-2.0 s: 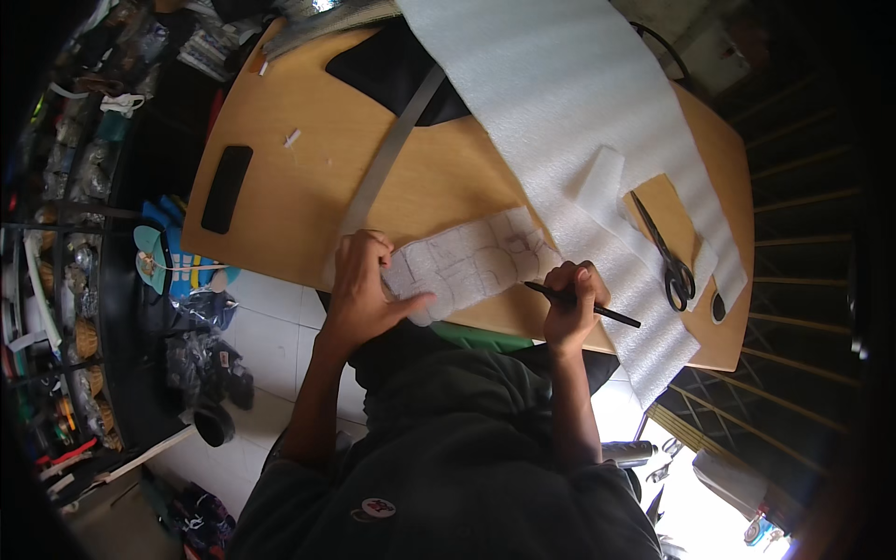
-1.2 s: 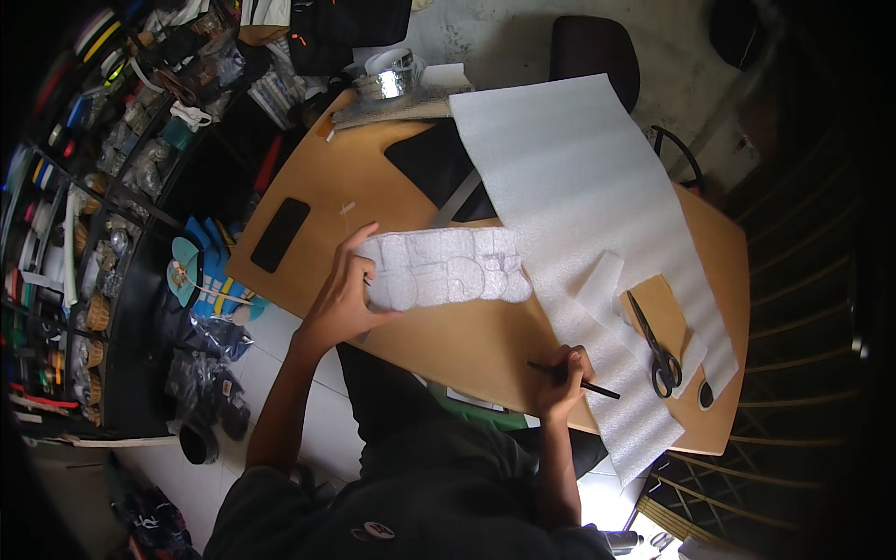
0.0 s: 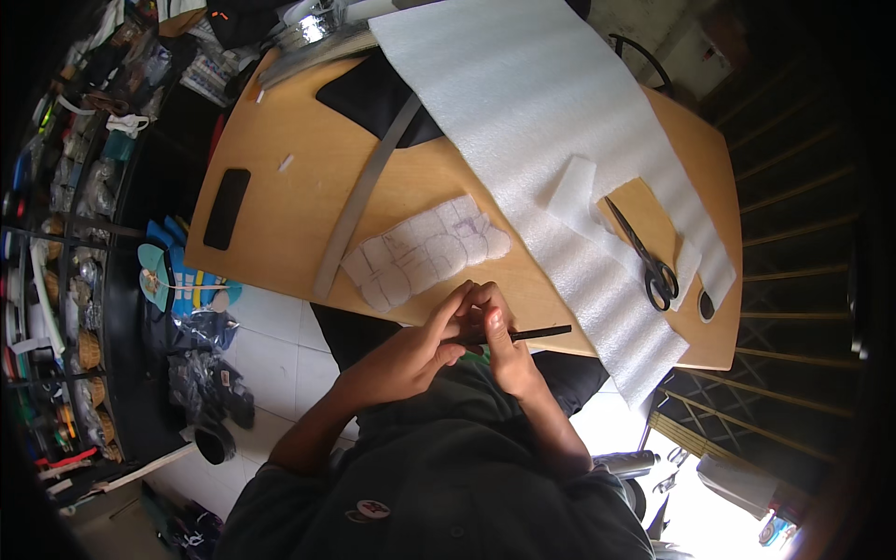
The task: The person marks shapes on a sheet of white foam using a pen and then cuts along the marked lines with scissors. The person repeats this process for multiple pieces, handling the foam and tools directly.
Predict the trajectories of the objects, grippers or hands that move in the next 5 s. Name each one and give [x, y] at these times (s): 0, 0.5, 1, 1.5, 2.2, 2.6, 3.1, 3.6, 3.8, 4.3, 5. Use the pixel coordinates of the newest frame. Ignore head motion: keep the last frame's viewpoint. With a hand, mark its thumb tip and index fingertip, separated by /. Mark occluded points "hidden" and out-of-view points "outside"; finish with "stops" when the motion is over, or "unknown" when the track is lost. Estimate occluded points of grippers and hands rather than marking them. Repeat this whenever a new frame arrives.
white foam piece with pen markings: [424, 252] [424, 252] [424, 252] [427, 246] [451, 299] [463, 298] [435, 276] [424, 241] [430, 262] [445, 275] [448, 278]
black pen: [512, 336] [315, 188] [323, 182] [332, 179] stops
black-handled scissors: [645, 258] [645, 258] [645, 258] [641, 258] [680, 270] [615, 285] [589, 284] [534, 350] [526, 347] [531, 341] [529, 334]
left hand: [460, 349]/[468, 289] [285, 216]/[289, 218] [300, 197]/[293, 191] [362, 276]/[344, 254] [483, 247]/[495, 214] [544, 230]/[544, 188] [478, 261]/[479, 225] [454, 231]/[465, 160] [474, 251]/[488, 187] [489, 268]/[503, 198] [494, 264]/[504, 195]
right hand: [497, 307]/[460, 316] [437, 437]/[421, 392] [577, 478]/[628, 469] [656, 292]/[661, 272] [611, 315]/[632, 288] [517, 298]/[546, 287] [551, 364]/[534, 301] [509, 469]/[516, 366] [524, 456]/[512, 371] [521, 456]/[518, 368] [517, 452]/[520, 365]

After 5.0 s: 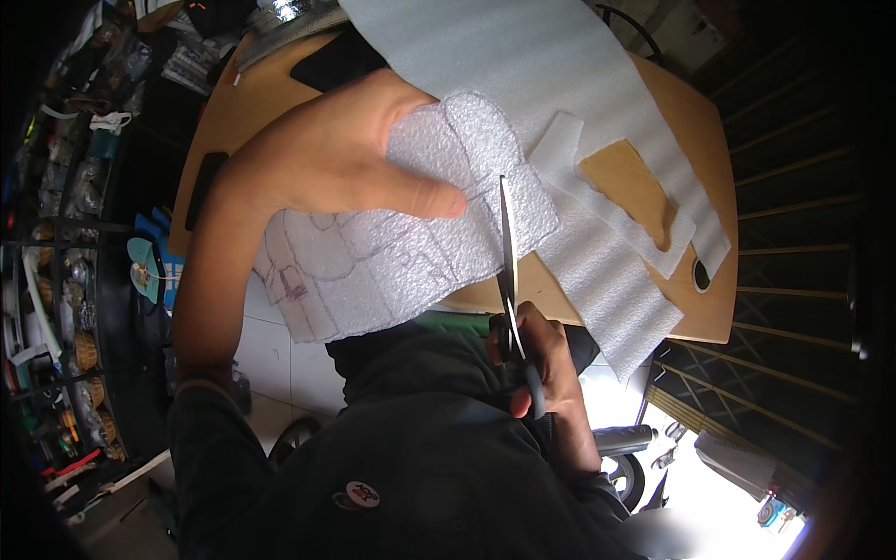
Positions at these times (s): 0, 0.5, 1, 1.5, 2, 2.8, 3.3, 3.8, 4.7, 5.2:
white foam piece with pen markings: [406, 235] [403, 236] [394, 230] [400, 228] [404, 229] [413, 237] [410, 238] [414, 234] [447, 300] [459, 281]
black-handled scissors: [510, 300] [502, 301] [502, 314] [508, 313] [507, 306] [506, 302] [499, 296] [567, 245] [579, 227] [579, 227]
left hand: [456, 218]/[467, 148] [441, 227]/[450, 179] [432, 225]/[443, 179] [437, 222]/[462, 153] [444, 222]/[472, 160] [443, 233]/[468, 142] [449, 237]/[464, 143] [407, 225]/[382, 165] [444, 293]/[433, 237] [460, 261]/[455, 213]
right hand: [499, 426]/[502, 333] [499, 427]/[502, 343] [510, 418]/[507, 347] [495, 417]/[511, 346] [501, 417]/[517, 341] [500, 407]/[506, 340] [495, 406]/[504, 340] [558, 295]/[589, 278] [511, 309]/[505, 301] [505, 289]/[502, 264]

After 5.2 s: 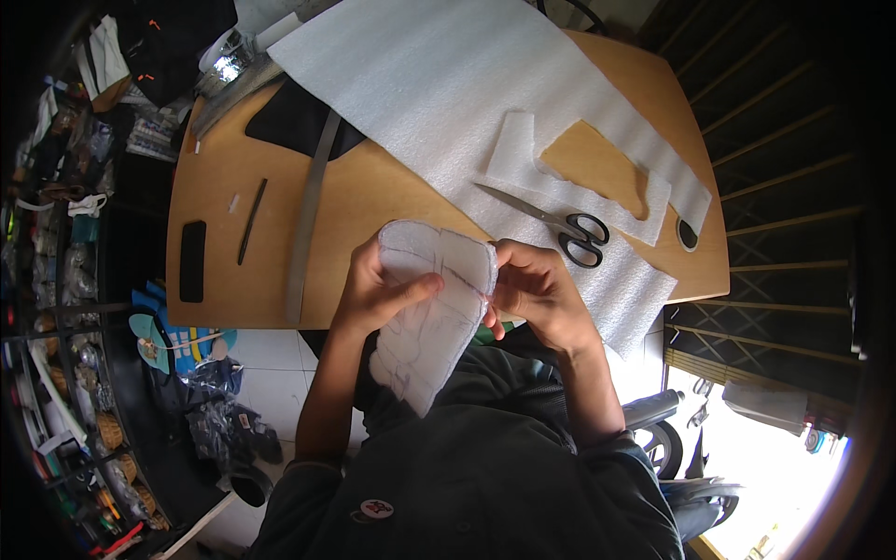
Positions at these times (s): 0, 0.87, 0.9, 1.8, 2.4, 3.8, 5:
white foam piece with pen markings: [431, 311] [405, 252] [407, 252] [444, 246] [299, 163] [360, 171] [223, 162]
left hand: [438, 284]/[425, 238] [363, 247]/[341, 221] [367, 249]/[344, 222] [361, 239]/[368, 234] [238, 220]/[245, 208] [336, 231]/[337, 243] [198, 203]/[189, 203]
right hand: [485, 302]/[477, 280] [647, 185]/[643, 185] [640, 187]/[635, 186] [504, 227]/[502, 209] [451, 230]/[444, 224] [601, 235]/[595, 215] [586, 247]/[588, 219]

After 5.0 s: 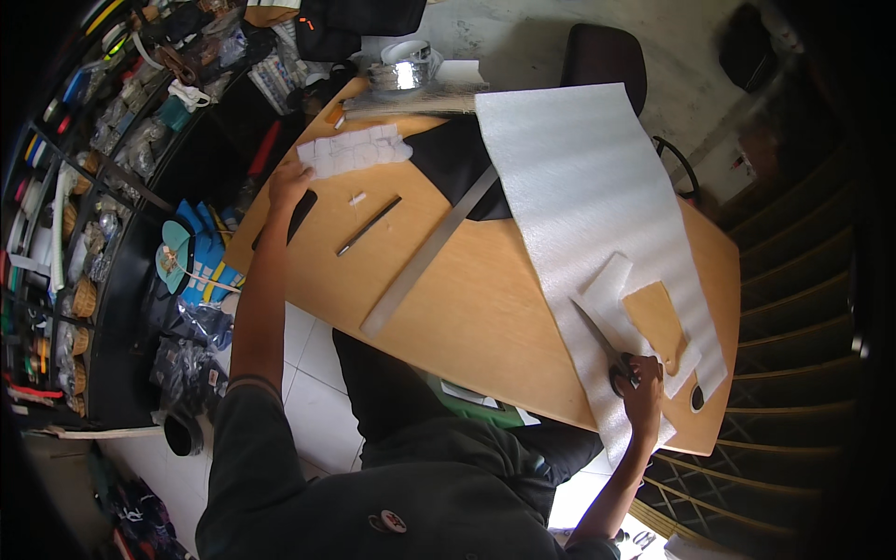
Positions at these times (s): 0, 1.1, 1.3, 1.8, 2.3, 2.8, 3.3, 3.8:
white foam piece with pen markings: [353, 150] [371, 157] stops
black-handled scissors: [610, 351] [696, 358] [707, 390] [686, 398] [645, 380] [506, 506] [615, 347] [674, 348]
C-shaped white foam offcut: [624, 333] [624, 333] [633, 342] [573, 327] [498, 286] [508, 250] [508, 268] [508, 268]
left hand: [310, 169]/[300, 163] [565, 317]/[576, 302] [604, 334]/[617, 315] [523, 315]/[544, 296] [534, 378]/[544, 344] [499, 359]/[518, 326] [437, 295]/[443, 269] [350, 222]/[349, 214]
right hand: [620, 383]/[632, 361] [681, 392]/[688, 388] [690, 410]/[690, 409] [648, 439]/[642, 403] [628, 439]/[588, 396] outside/[565, 521] [581, 379]/[593, 379] [663, 367]/[676, 371]

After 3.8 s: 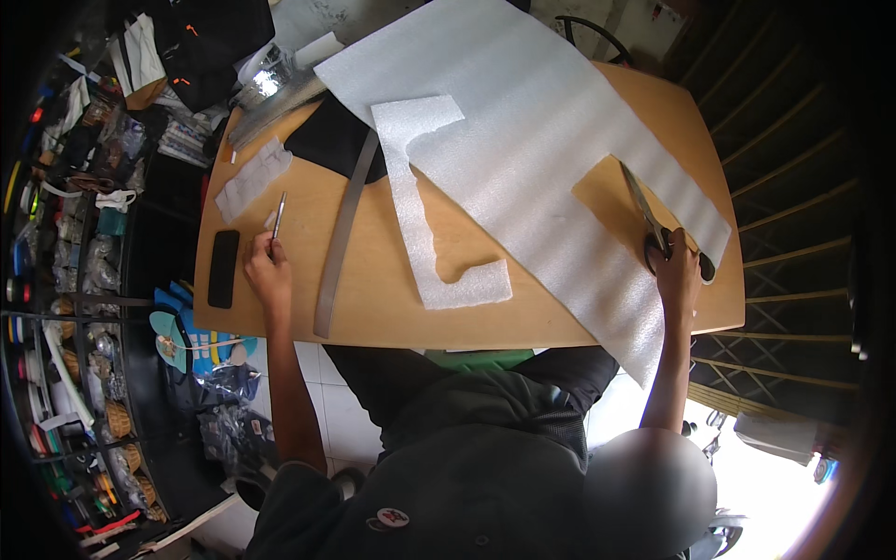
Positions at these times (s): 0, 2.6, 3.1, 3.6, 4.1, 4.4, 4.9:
black pen: [277, 227] [547, 300] [532, 319] [566, 305] [534, 297] stops
black pen cap: hidden [502, 291] [490, 320] [444, 288] [471, 300] stops
left hand: [274, 242]/[271, 236] [257, 262]/[198, 121] [492, 329]/[491, 316] [458, 289]/[452, 284] [482, 290]/[482, 273] stops
right hand: [652, 245]/[668, 244] [560, 274]/[526, 287] [515, 305]/[515, 316] [553, 278]/[534, 283] [515, 266]/[513, 276] stops

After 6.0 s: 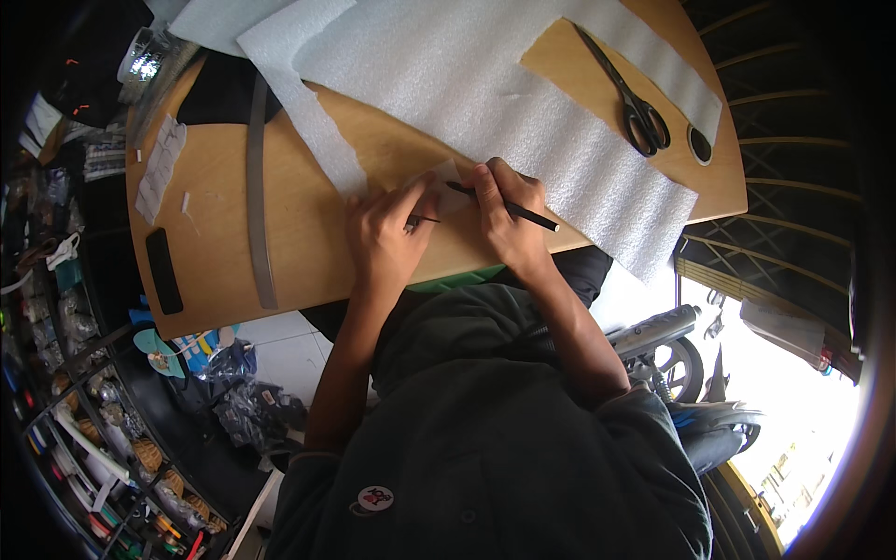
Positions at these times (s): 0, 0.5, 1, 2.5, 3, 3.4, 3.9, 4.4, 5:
black pen: [503, 206] [510, 204] [514, 214] [489, 223] [496, 218] [481, 227] [504, 219] [514, 261] [481, 251]
C-shaped white foam offcut: [325, 140] [325, 138] [319, 144] [432, 98] stops
black pen cap: [420, 220] [420, 220] [405, 234] [411, 215] [410, 214] [407, 214] [403, 215] [429, 266] hidden
left hand: [432, 197]/[429, 177] [431, 196]/[429, 179] [417, 215]/[414, 201] [407, 227]/[412, 193] [407, 227]/[411, 194] [408, 226]/[411, 194] [407, 227]/[409, 194] [431, 266]/[432, 258] [413, 253]/[420, 250]
right hand: [480, 162]/[474, 184] [490, 162]/[483, 181] [491, 173]/[484, 191] [455, 190]/[454, 203] [466, 183]/[461, 197] [444, 204]/[453, 214] [479, 185]/[468, 207] [496, 218]/[470, 258] [446, 253]/[431, 221]

